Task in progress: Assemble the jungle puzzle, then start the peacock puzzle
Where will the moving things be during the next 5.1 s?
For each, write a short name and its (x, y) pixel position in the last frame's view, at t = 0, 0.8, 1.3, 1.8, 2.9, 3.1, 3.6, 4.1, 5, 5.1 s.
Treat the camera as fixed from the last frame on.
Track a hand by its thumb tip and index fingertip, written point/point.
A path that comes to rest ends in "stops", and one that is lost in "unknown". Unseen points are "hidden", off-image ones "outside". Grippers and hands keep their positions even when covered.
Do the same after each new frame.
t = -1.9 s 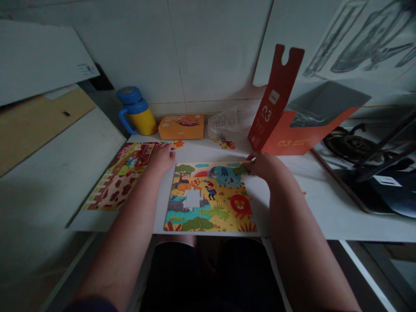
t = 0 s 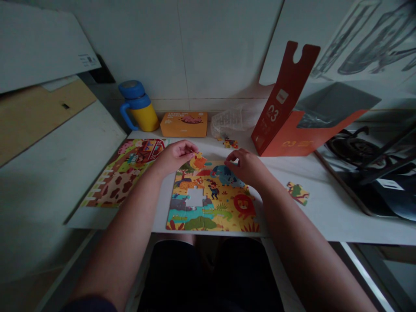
orange lion puzzle piece: (198, 162) (215, 166) (260, 192) (263, 209) (257, 212) (258, 211) (263, 212) stops
left hand: (196, 156)/(196, 151) (210, 167)/(205, 162) (200, 154)/(195, 158) (201, 159)/(194, 164) stops
right hand: (226, 162)/(227, 163) (218, 163)/(218, 165) (256, 187)/(257, 187) (261, 206)/(259, 206) (258, 221)/(254, 220) (271, 214)/(267, 214) (291, 194)/(296, 181) (290, 200)/(291, 189) (291, 202)/(300, 196) (291, 201)/(300, 199)

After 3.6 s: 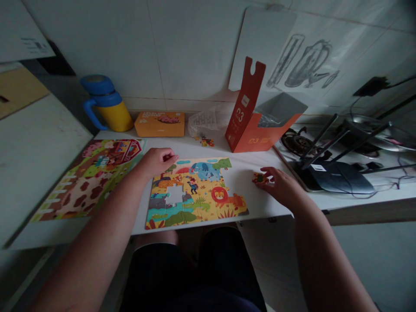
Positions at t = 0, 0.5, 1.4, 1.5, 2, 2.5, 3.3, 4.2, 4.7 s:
tree trunk puzzle piece: (259, 179) (259, 181) (261, 182) (261, 182) (240, 189) (233, 186) (226, 170) (232, 159) (241, 154)
right hand: (257, 182)/(260, 172) (256, 188)/(257, 179) (258, 189)/(264, 184) (257, 188)/(264, 186) (242, 186)/(241, 184) (237, 184)/(234, 180) (227, 167)/(229, 166) (234, 166)/(237, 156) (239, 160)/(238, 158)

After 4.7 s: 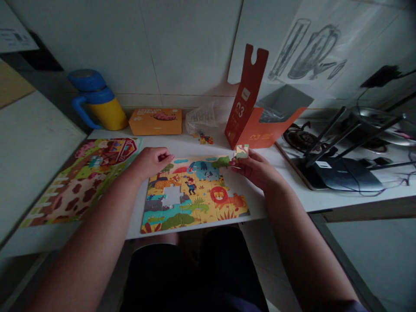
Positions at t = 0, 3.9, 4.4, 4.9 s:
tree trunk puzzle piece: (241, 153) hidden hidden (225, 173)
right hand: (238, 158)/(238, 156) (206, 168)/(204, 163) (192, 136)/(205, 133) unknown

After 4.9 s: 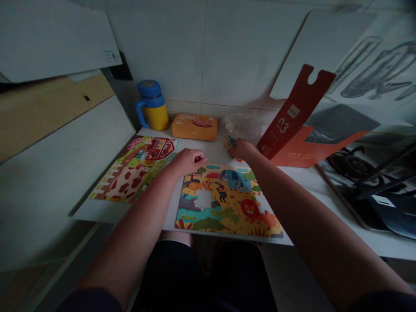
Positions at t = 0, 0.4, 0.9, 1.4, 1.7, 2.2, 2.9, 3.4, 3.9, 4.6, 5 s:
red and yellow puzzle piece: (238, 159) (234, 158) (236, 157) (240, 162) (259, 172) (276, 196) (265, 196) (264, 199) stops
green-backed puzzle piece: (226, 149) (224, 149) (224, 149) (224, 149) (224, 149) (224, 149) (224, 149) (224, 149) (224, 149) (226, 148) (236, 152)
left hand: (207, 160)/(200, 165) (207, 160)/(201, 165) (207, 160)/(201, 165) (207, 160)/(201, 165) (208, 160)/(201, 164) (210, 160)/(202, 164) (210, 160)/(202, 164) (210, 160)/(202, 164) (210, 160)/(203, 164) (229, 155)/(218, 147) (228, 160)/(230, 161)

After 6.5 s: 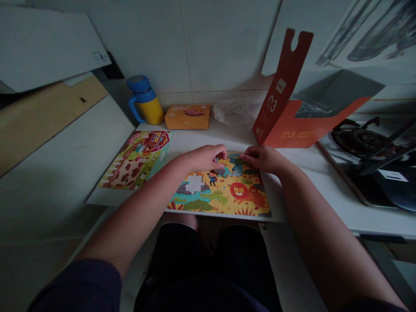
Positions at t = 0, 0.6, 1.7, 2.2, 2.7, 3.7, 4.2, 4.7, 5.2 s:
jungle animal puzzle: (216, 182) (216, 182) (216, 182) (216, 182) (216, 182) (216, 172) (213, 159) (211, 150) (210, 146)
green-backed puzzle piece: (226, 165) (184, 180) (187, 184) (190, 183) hidden hidden hidden hidden hidden
left hand: (221, 169)/(224, 160) (191, 182)/(198, 175) (196, 187)/(198, 177) (200, 195)/(201, 179) (219, 214)/(210, 181) (216, 197)/(210, 170) (213, 181)/(209, 159) (210, 168)/(207, 151) unknown

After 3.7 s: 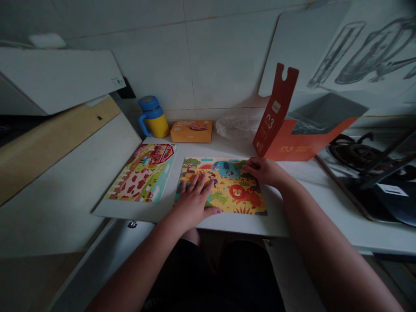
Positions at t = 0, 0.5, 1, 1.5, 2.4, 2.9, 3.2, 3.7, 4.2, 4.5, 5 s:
jungle animal puzzle: (219, 185) (217, 172) (215, 163) (214, 159) (213, 157) (213, 157) (213, 157) (213, 157) (213, 157) (213, 154) (211, 153)
left hand: (220, 210)/(214, 183) (216, 193)/(212, 171) (213, 180)/(210, 164) unknown
right hand: (243, 168)/(249, 173) (244, 165)/(246, 170) (244, 166)/(247, 171) (244, 167)/(248, 171) (241, 169)/(243, 171) (232, 184)/(231, 175) (231, 183)/(231, 174) (232, 180)/(231, 173) (232, 177)/(231, 170) (230, 174)/(229, 163) (227, 170)/(228, 161)

